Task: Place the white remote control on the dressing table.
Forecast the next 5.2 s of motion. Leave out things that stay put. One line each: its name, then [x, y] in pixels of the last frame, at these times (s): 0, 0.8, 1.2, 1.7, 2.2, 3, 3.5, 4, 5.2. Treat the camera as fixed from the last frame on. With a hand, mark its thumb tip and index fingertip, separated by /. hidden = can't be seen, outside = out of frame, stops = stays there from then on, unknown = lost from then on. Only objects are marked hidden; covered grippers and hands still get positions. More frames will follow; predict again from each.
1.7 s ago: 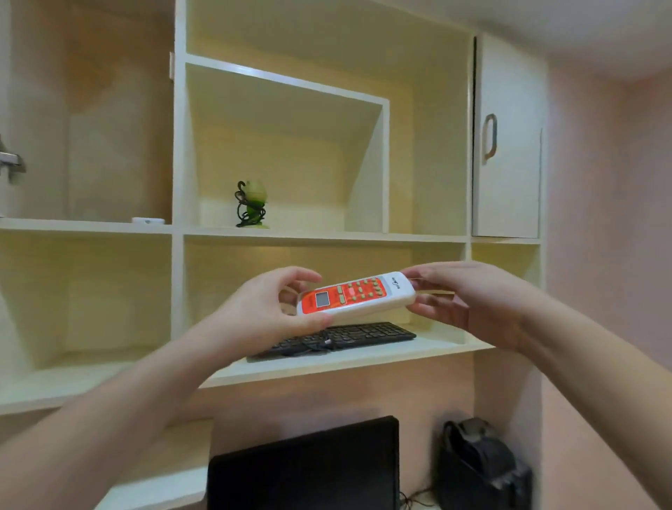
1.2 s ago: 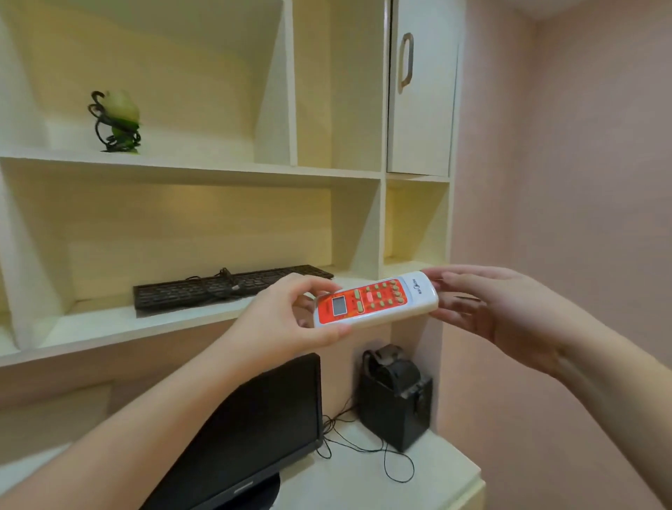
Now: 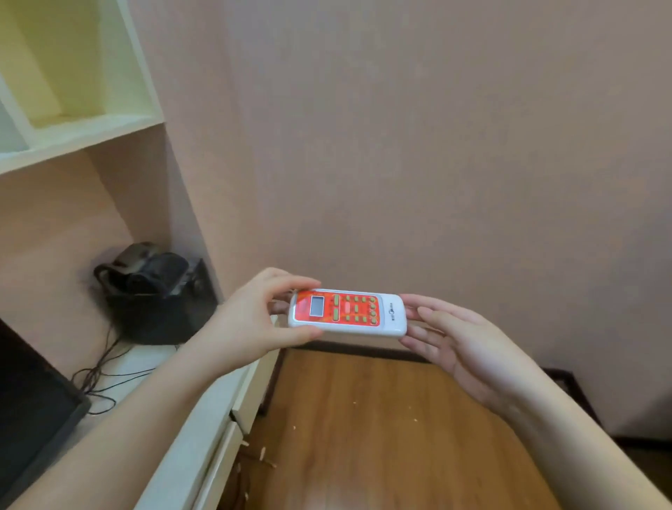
white remote control with orange face and black logo: [348, 312] [544, 335] [533, 309] [566, 307] outside outside outside outside outside
left hand: [326, 330]/[323, 279] [519, 350]/[509, 312] [507, 321]/[506, 294] [539, 312]/[547, 292] [651, 337]/[657, 318] outside outside outside outside
right hand: [419, 310]/[397, 300] [600, 337]/[575, 330] [586, 316]/[569, 313] [614, 320]/[603, 320] outside outside outside outside outside

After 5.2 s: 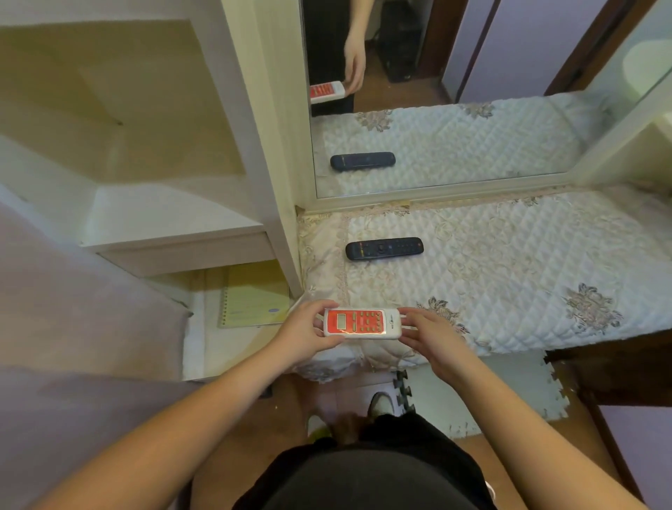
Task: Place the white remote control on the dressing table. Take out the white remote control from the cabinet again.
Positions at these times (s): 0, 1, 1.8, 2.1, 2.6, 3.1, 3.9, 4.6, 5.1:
white remote control with orange face and black logo: [362, 323] [374, 299] [373, 297] [373, 298] [372, 296] [372, 296] [372, 296] [372, 296] hidden
left hand: [342, 337]/[337, 304] [363, 301]/[353, 284] [369, 289]/[361, 263] [370, 292]/[360, 266] [353, 289]/[352, 279] [349, 307]/[334, 290] [298, 397]/[262, 373] outside outside
right hand: [407, 320]/[394, 312] [408, 317]/[395, 310] [394, 318]/[385, 324] [395, 317]/[386, 323] [402, 309]/[393, 315] [388, 294]/[382, 283] [317, 347]/[308, 318] outside outside

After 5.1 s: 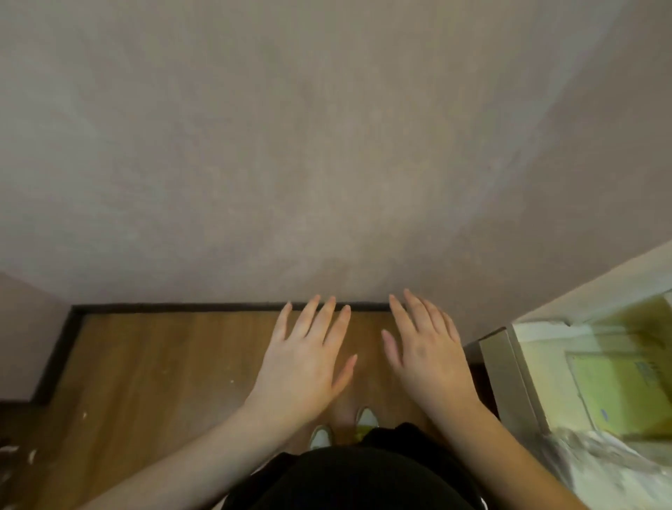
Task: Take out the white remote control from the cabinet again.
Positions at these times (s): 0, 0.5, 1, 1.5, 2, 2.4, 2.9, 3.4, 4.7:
left hand: [350, 355]/[341, 313] [309, 322]/[283, 283] [178, 346]/[123, 318] outside unknown
right hand: [387, 332]/[397, 301] [339, 290]/[329, 261] [209, 303]/[193, 271] outside unknown

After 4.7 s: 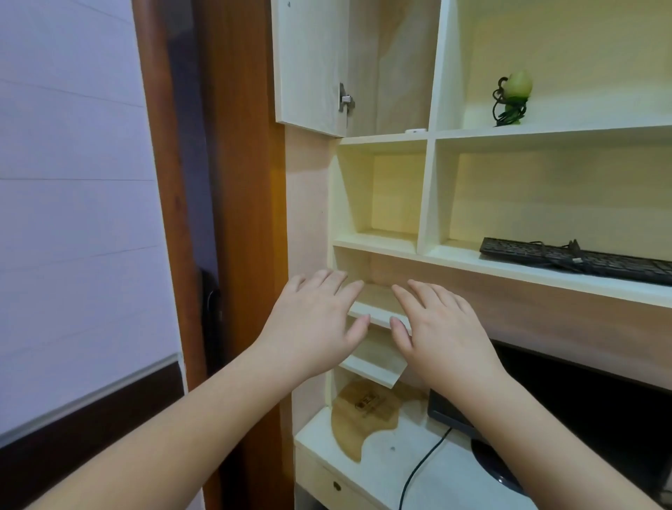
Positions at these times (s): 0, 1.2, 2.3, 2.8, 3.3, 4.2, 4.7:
white remote control with orange face and plain end: [416, 130] [416, 130] [416, 130] [415, 134] [398, 133] [390, 134] [387, 128]
left hand: [370, 308]/[364, 272] [365, 186]/[370, 167] [404, 135]/[409, 116] [412, 147]/[417, 120] [386, 130]/[381, 136] [371, 128]/[365, 131] [371, 126]/[366, 114]
right hand: [397, 322]/[404, 305] [386, 190]/[396, 168] [410, 125]/[406, 106] [413, 121]/[406, 102] [412, 121]/[396, 102] [401, 130]/[407, 130] [405, 120]/[403, 114]

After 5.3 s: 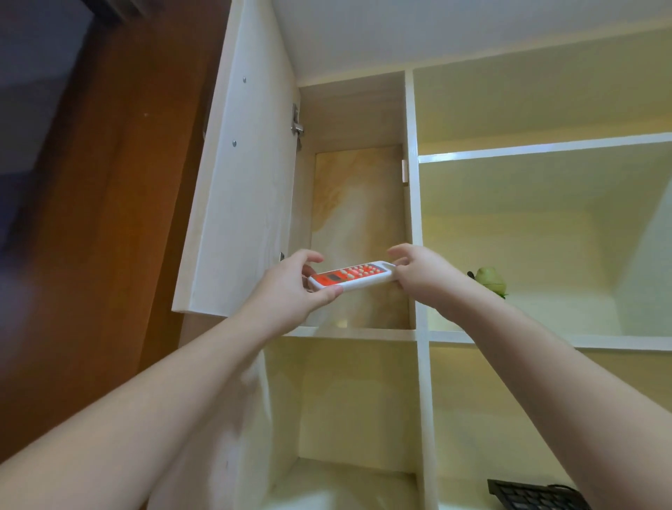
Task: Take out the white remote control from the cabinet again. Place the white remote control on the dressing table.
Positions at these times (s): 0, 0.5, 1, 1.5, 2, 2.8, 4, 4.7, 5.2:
white remote control with orange face and plain end: [352, 277] [391, 280] [449, 301] [488, 376] [515, 479] hidden hidden hidden hidden
left hand: [340, 284]/[325, 254] [371, 274]/[347, 264] [428, 306]/[406, 292] [455, 393]/[424, 350] [450, 488]/[446, 432] unknown
right hand: [404, 268]/[386, 249] [442, 279]/[425, 278] [504, 294]/[489, 286] [571, 394]/[546, 358] outside/[615, 468] unknown

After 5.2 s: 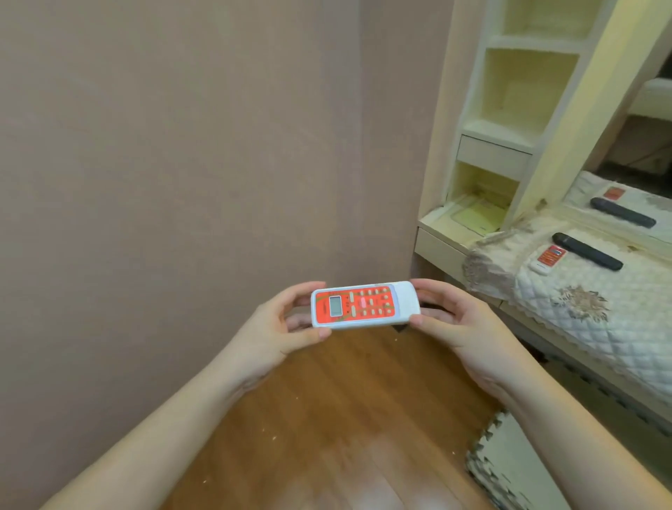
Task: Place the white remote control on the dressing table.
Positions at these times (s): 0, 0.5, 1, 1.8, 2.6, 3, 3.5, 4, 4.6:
white remote control with orange face and plain end: [365, 305] [368, 294] [366, 273] [480, 251] [498, 227] [521, 233] [563, 248] [583, 258] [585, 270]
left hand: [327, 334]/[324, 289] [336, 313]/[339, 278] [341, 284]/[348, 257] [455, 255]/[461, 235] [472, 228]/[485, 213] [493, 232]/[508, 219] [534, 245]/[546, 236] [561, 253]/[568, 242] [579, 262]/[585, 254]
right hand: [407, 316]/[407, 283] [398, 302]/[404, 278] [389, 284]/[398, 265] [505, 266]/[512, 252] [519, 242]/[529, 230] [542, 247]/[553, 237] [586, 264]/[594, 253] [609, 273]/[613, 268] [594, 289]/[593, 289]

